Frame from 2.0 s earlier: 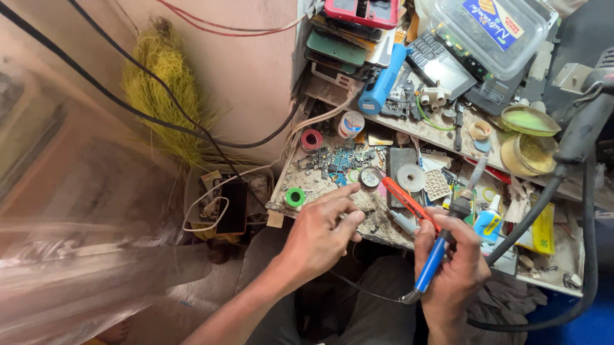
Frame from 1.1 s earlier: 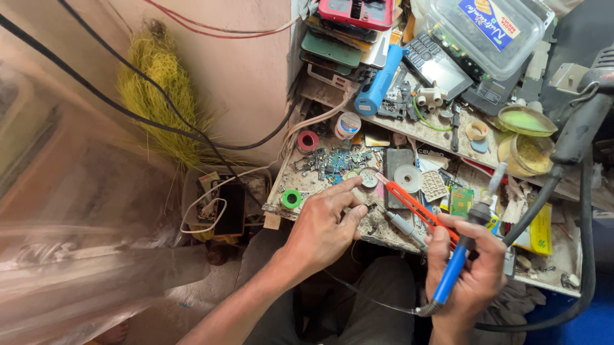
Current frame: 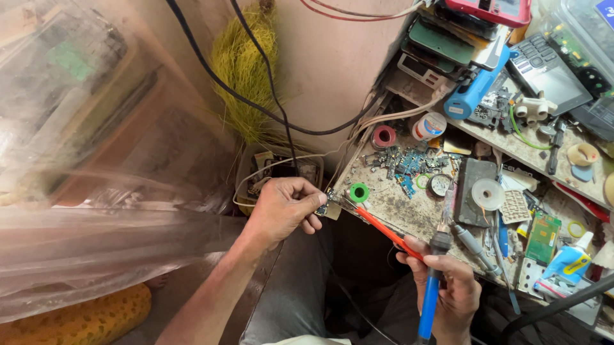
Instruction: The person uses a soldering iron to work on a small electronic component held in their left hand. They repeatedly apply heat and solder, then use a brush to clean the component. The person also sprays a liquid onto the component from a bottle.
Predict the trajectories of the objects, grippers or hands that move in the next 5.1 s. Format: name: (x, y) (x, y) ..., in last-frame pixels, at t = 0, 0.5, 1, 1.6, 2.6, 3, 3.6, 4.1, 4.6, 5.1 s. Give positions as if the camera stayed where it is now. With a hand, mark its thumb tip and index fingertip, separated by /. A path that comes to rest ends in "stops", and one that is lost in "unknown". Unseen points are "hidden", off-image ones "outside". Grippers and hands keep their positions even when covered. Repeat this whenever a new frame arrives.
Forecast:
blue-handled soldering iron: (436, 268) (417, 256) (417, 253) (413, 255) (527, 298) (438, 270) (419, 257) (423, 258) (391, 250) (378, 242)
orange utility knife: (389, 234) (377, 225) (376, 224) (374, 229) (506, 220) stops
right hand: (412, 263)/(428, 255) (397, 255)/(409, 246) (398, 252)/(410, 244) (396, 257)/(402, 249) (500, 284)/(529, 277) (429, 254)/(435, 239) (411, 242)/(417, 229) (414, 244)/(421, 232) (384, 244)/(389, 230) (368, 235)/(374, 222)

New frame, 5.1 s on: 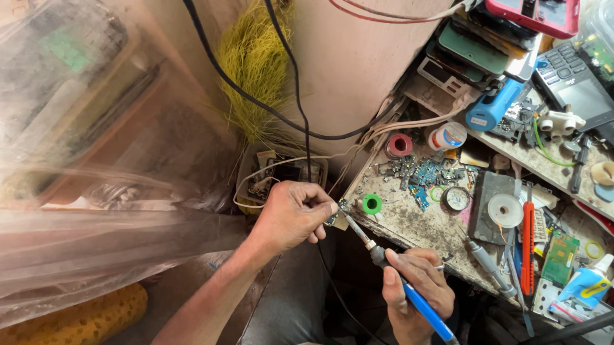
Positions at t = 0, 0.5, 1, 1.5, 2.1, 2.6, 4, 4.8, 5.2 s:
blue-handled soldering iron: (396, 275) (397, 278) (394, 277) (396, 278) (403, 271) (399, 267) (402, 276) (409, 284) (404, 283)
right hand: (386, 266)/(392, 251) (385, 270)/(393, 255) (381, 267)/(388, 252) (386, 269)/(392, 253) (391, 263)/(397, 246) (386, 259)/(393, 243) (389, 269)/(395, 252) (396, 274)/(401, 257) (387, 275)/(393, 258)

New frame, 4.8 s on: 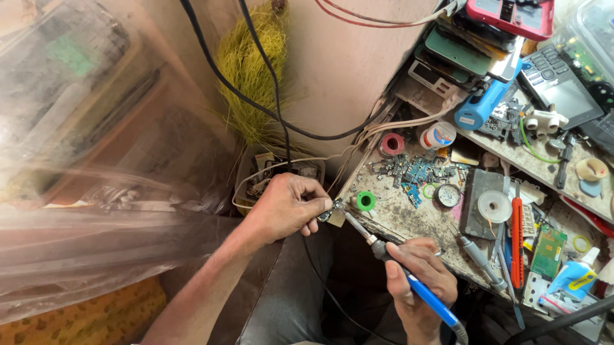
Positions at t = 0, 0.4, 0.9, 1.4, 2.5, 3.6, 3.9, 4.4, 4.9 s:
blue-handled soldering iron: (399, 268) (394, 268) (406, 279) (405, 290) (392, 277) outside (574, 318) (573, 304) outside
orange utility knife: (517, 240) (517, 240) (517, 240) (517, 240) (517, 240) (517, 240) (517, 240) (521, 255) (535, 287)
small circuit board: (331, 209) (331, 209) (329, 214) (332, 221) (330, 217) (312, 228) (316, 261) (358, 283) (339, 264)
left hand: (330, 201)/(330, 209) (329, 203)/(329, 210) (325, 207)/(329, 212) (329, 217)/(328, 220) (327, 210)/(327, 215) (306, 225)/(309, 224) (309, 259)/(312, 258) (351, 281)/(352, 277) (334, 259)/(333, 260)
right hand: (387, 260)/(391, 243) (379, 261)/(384, 245) (395, 270)/(398, 252) (393, 280)/(395, 262) (377, 269)/(383, 253) (536, 330)/(565, 317) (533, 293)/(558, 293) (528, 288)/(561, 287) (535, 304)/(573, 319)

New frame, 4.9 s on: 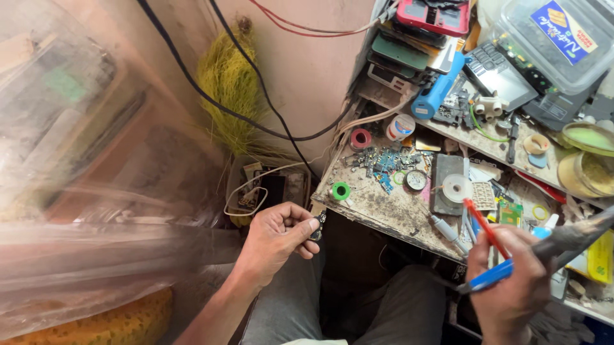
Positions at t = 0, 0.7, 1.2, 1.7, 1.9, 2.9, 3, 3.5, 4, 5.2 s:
blue-handled soldering iron: (532, 257) (377, 228) (366, 217) (376, 224) (421, 236) (423, 255) (410, 247) (389, 236) (388, 232) (363, 221)
orange utility knife: (487, 230) (360, 214) (352, 208) (358, 213) (400, 215) (496, 210) stops
small circuit board: (319, 226) (311, 203) (309, 199) (309, 200) (308, 199) (311, 196) (311, 195) (310, 191) (311, 192) (310, 187)
left hand: (313, 221)/(313, 223) (308, 197)/(309, 200) (306, 193)/(308, 196) (305, 195)/(307, 197) (304, 197)/(307, 198) (307, 192)/(306, 192) (306, 191)/(306, 191) (306, 188)/(306, 188) (307, 188)/(307, 188) (307, 182)/(308, 184)
right hand: (481, 236)/(505, 238) (379, 232)/(364, 226) (366, 224)/(353, 216) (377, 230)/(361, 221) (415, 234)/(409, 223) (422, 254)/(427, 236) (404, 242)/(413, 230) (379, 230)/(392, 218) (376, 226)/(387, 214) (355, 217)/(359, 206)

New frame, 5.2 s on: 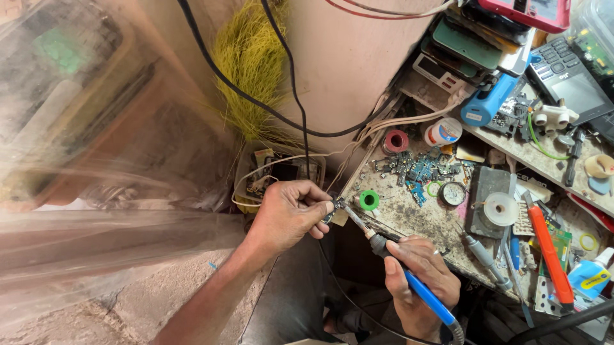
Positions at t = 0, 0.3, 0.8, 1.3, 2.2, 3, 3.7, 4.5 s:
blue-handled soldering iron: (397, 264) (394, 264) (403, 271) (399, 271) (395, 277) (401, 277) (401, 274) (406, 276)
right hand: (388, 257)/(393, 244) (383, 257)/(389, 244) (391, 263)/(397, 249) (386, 265)/(392, 250) (379, 270)/(387, 256) (384, 271)/(392, 256) (385, 267)/(392, 251) (390, 270)/(396, 253)

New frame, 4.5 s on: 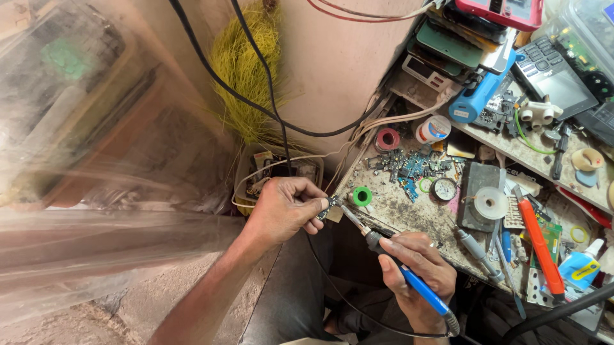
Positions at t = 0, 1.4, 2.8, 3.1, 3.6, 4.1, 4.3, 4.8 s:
blue-handled soldering iron: (394, 261) (396, 261) (409, 280) outside outside (529, 328) (506, 315) (484, 280)
small circuit board: (328, 206) (329, 207) (325, 204) (331, 211) (385, 219) stops
left hand: (325, 200)/(327, 202) (326, 201)/(327, 203) (323, 210)/(326, 209) (335, 254)/(335, 238) (426, 272)/(437, 246) (432, 258)/(432, 239) (435, 253)/(436, 235) (440, 229)/(442, 215)
right hand: (379, 256)/(385, 239) (381, 254)/(386, 238) (398, 273)/(400, 256) outside/(491, 314) outside outside/(526, 304) (492, 310)/(508, 296) (470, 268)/(485, 263)

